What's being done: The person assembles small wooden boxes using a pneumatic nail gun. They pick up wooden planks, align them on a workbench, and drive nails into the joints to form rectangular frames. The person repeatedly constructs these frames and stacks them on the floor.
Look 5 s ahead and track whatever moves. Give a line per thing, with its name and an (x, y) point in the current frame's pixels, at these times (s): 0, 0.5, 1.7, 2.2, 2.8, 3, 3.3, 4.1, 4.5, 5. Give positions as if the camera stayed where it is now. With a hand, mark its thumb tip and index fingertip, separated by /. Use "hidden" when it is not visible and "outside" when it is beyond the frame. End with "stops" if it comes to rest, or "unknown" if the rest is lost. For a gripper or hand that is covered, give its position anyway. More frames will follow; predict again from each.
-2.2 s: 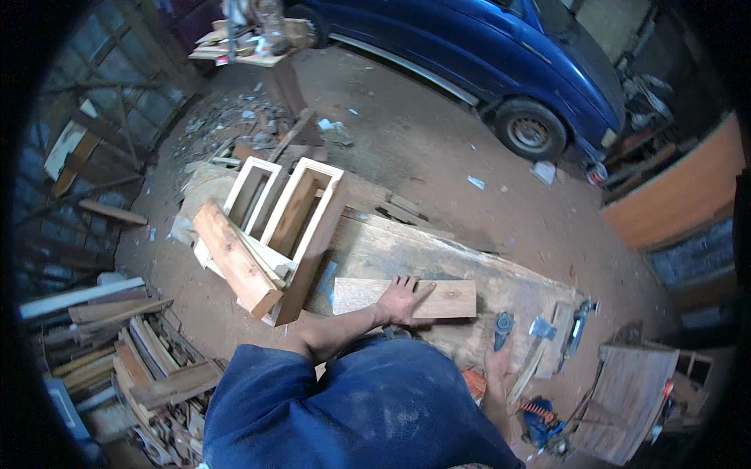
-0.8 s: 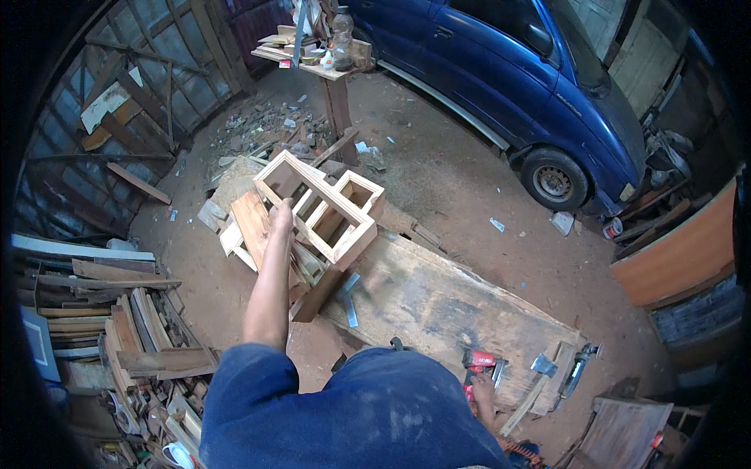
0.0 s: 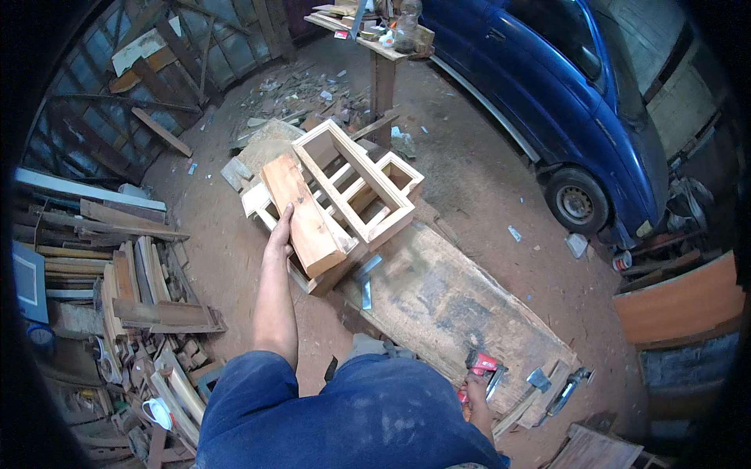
stack of pale wooden planks: (310, 218) (305, 224) (455, 305) (449, 284) (444, 283) (434, 286) (430, 287) stops
reddish-brown wooden plank: (302, 215) (296, 221) (448, 319) (447, 293) (443, 295) (434, 292) (429, 288) (422, 285) stops
white painted wooden plank: (258, 202) (258, 202) (258, 202) (258, 202) (258, 202) (258, 202) (258, 202) (258, 202) (298, 219) (296, 220)
left hand: (287, 205)/(300, 209) (293, 205)/(305, 211) (415, 324)/(414, 290) (426, 300)/(424, 273) (421, 306)/(422, 279) (421, 300)/(418, 276) (407, 287)/(406, 271) (375, 242)/(378, 217) (321, 227)/(287, 223) (297, 209)/(301, 210)
right hand: (466, 377)/(464, 377) (464, 392)/(461, 393) (362, 441)/(360, 439) (367, 439)/(365, 437) (402, 436)/(399, 434) (419, 428)/(416, 427) (413, 424)/(411, 423) (421, 417)/(419, 416) (429, 411)/(425, 413) (415, 425)/(412, 425)

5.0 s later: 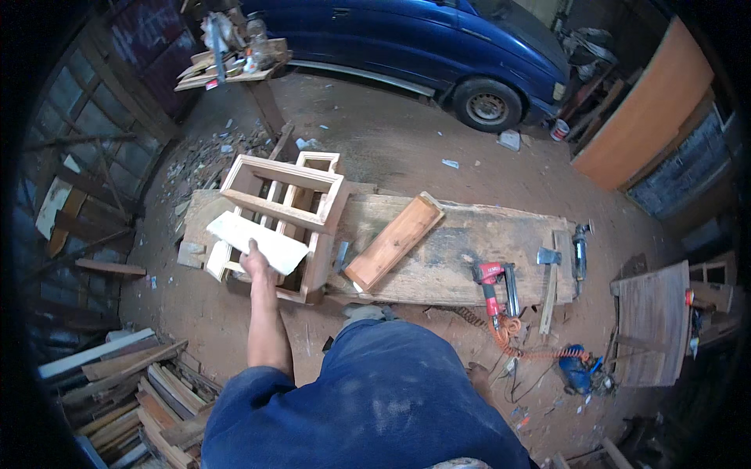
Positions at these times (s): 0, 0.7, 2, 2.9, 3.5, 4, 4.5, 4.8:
red pneumatic nail gun: (494, 285) (494, 285) (497, 275) (521, 278) (551, 269) (542, 274) stops
reddish-brown wooden plank: (393, 243) (393, 243) (393, 243) (393, 243) (394, 237) (446, 260) (452, 256) (452, 246)
white painted wooden plank: (257, 243) (328, 198) (499, 199) (538, 192) (551, 173) stops
left hand: (253, 238)/(257, 238) (326, 238)/(325, 229) (425, 268)/(416, 242) (448, 262)/(437, 233) (403, 259)/(383, 224) (454, 280)/(439, 246) (456, 251)/(456, 259) (456, 240)/(459, 254)
right hand: (470, 363)/(468, 364) (454, 321)/(457, 315) (470, 290)/(494, 277) (519, 296)/(525, 290) (538, 284)/(553, 279) (525, 288)/(530, 291) (533, 294)/(537, 294) (538, 313)/(542, 314)

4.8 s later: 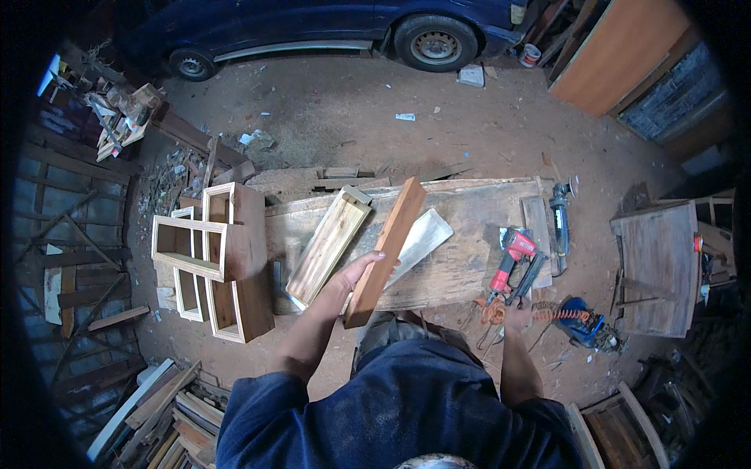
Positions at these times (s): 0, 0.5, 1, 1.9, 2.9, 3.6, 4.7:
stack of pale wooden planks: (330, 247) (330, 247) (329, 238) (328, 236) (325, 238) (325, 237) (329, 319)
reddish-brown wooden plank: (385, 252) (397, 251) (398, 261) stops
left hand: (380, 253)/(397, 258) (413, 271)/(394, 240) (339, 265)/(322, 229) (341, 261)/(317, 228) (324, 259)/(314, 221) (326, 246)/(318, 224) (315, 353)/(321, 330)
right hand: (517, 300)/(522, 299) (513, 315)/(515, 314) (512, 313)/(510, 312) (502, 323)/(507, 321) (433, 374)/(433, 376) (379, 401)/(375, 400) outside

